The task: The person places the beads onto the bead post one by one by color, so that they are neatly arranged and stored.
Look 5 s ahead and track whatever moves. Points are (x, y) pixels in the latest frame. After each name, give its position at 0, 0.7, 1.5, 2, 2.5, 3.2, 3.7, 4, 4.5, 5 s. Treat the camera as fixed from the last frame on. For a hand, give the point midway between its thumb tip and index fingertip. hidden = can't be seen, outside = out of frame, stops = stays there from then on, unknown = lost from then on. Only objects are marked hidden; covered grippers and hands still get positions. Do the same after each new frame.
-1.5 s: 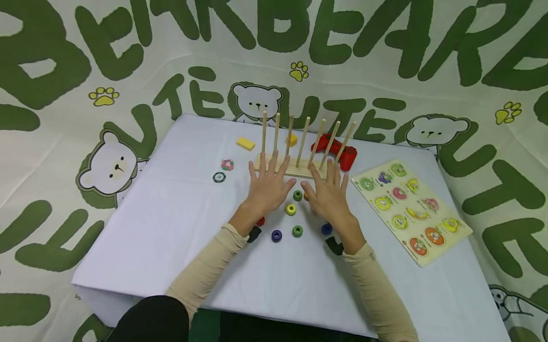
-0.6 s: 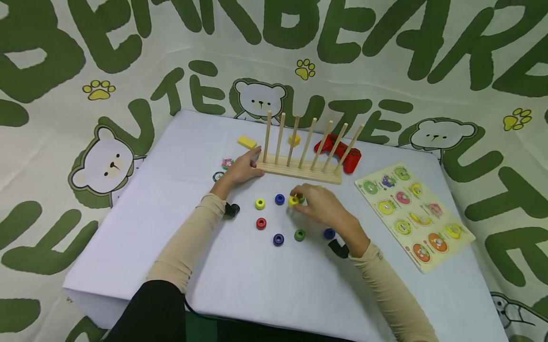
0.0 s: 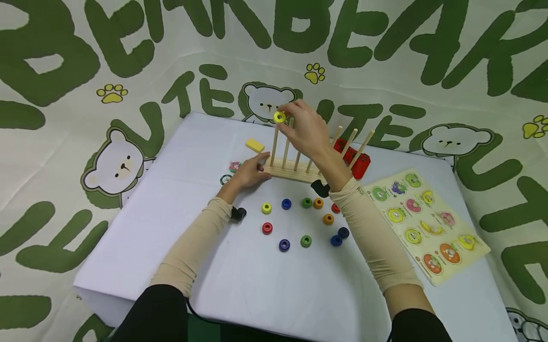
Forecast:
yellow bead: (279, 117) (276, 129) (272, 165) stops
yellow bead: (266, 208) (266, 208) (267, 208) (265, 210) (270, 191) (279, 117) (278, 116) (277, 119) (272, 161) (272, 161)
right hand: (273, 116) (271, 116) (259, 211) (260, 213) (264, 192) (272, 115) (272, 114) (271, 117) (274, 117) (270, 185)

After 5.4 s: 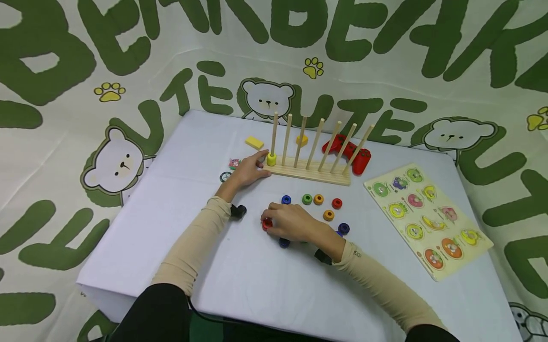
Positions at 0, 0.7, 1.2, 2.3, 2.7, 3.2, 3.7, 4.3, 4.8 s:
red bead: (267, 224) (284, 155) (290, 114) (283, 163) stops
red bead: (337, 203) (337, 203) (337, 203) (337, 203) (336, 203) (335, 199) (321, 168) (291, 117) (289, 116)
right hand: (258, 229) (276, 157) (284, 112) (309, 147) (333, 199) (331, 200) (316, 169) (285, 115) (283, 115)

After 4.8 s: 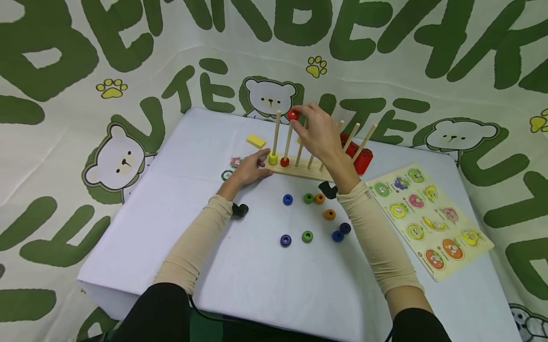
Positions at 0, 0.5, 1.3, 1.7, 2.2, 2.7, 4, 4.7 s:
red bead: (294, 115) (287, 157) stops
dark purple bead: (285, 240) (285, 240) (285, 240) (284, 239) (294, 192) (308, 116) (297, 164) (297, 164)
right hand: (287, 114) (289, 116) (284, 237) (280, 244) (287, 195) (302, 114) (310, 116) (341, 209)

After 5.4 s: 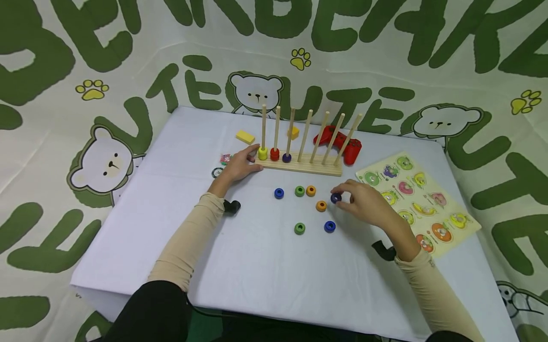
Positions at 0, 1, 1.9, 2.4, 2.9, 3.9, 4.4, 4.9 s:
dark purple bead: (336, 198) (294, 107) (287, 154) stops
green bead: (300, 191) (300, 191) (300, 191) (300, 191) (299, 191) (315, 113) (309, 111) (296, 157)
right hand: (330, 199) (288, 105) (289, 109) (303, 155) (297, 193) (313, 114) (308, 110) (306, 113)

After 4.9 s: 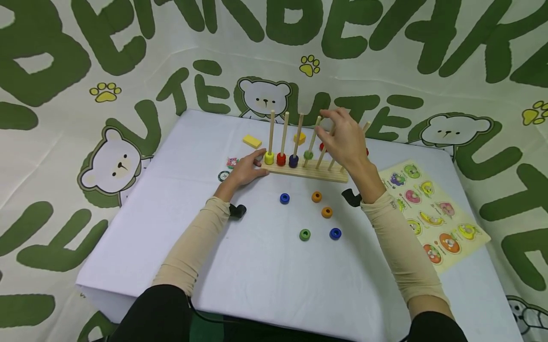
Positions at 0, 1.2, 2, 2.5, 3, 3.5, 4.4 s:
green bead: (305, 235) (308, 211) (320, 117) (309, 160) stops
orange bead: (317, 197) (317, 197) (317, 197) (317, 197) (317, 197) (316, 195) (338, 118)
right hand: (315, 118) (303, 211) (315, 115) (315, 118) (314, 174) (311, 196) (333, 117)

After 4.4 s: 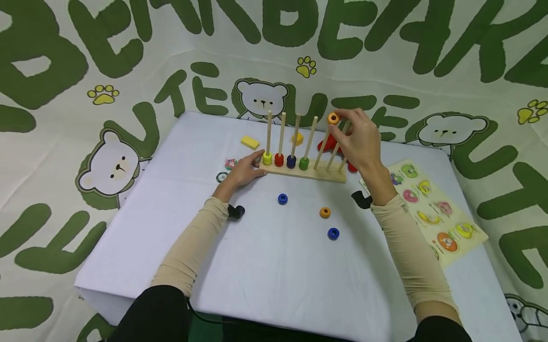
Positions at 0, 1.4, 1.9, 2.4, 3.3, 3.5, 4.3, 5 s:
orange bead: (334, 118) (315, 167) stops
orange bead: (325, 213) (323, 212) (322, 194) (334, 119) (329, 126) (316, 163) stops
blue bead: (283, 199) (283, 199) (283, 199) (283, 199) (283, 199) (283, 199) (290, 201) (348, 122)
right hand: (329, 117) (319, 214) (318, 194) (330, 118) (328, 119) unknown

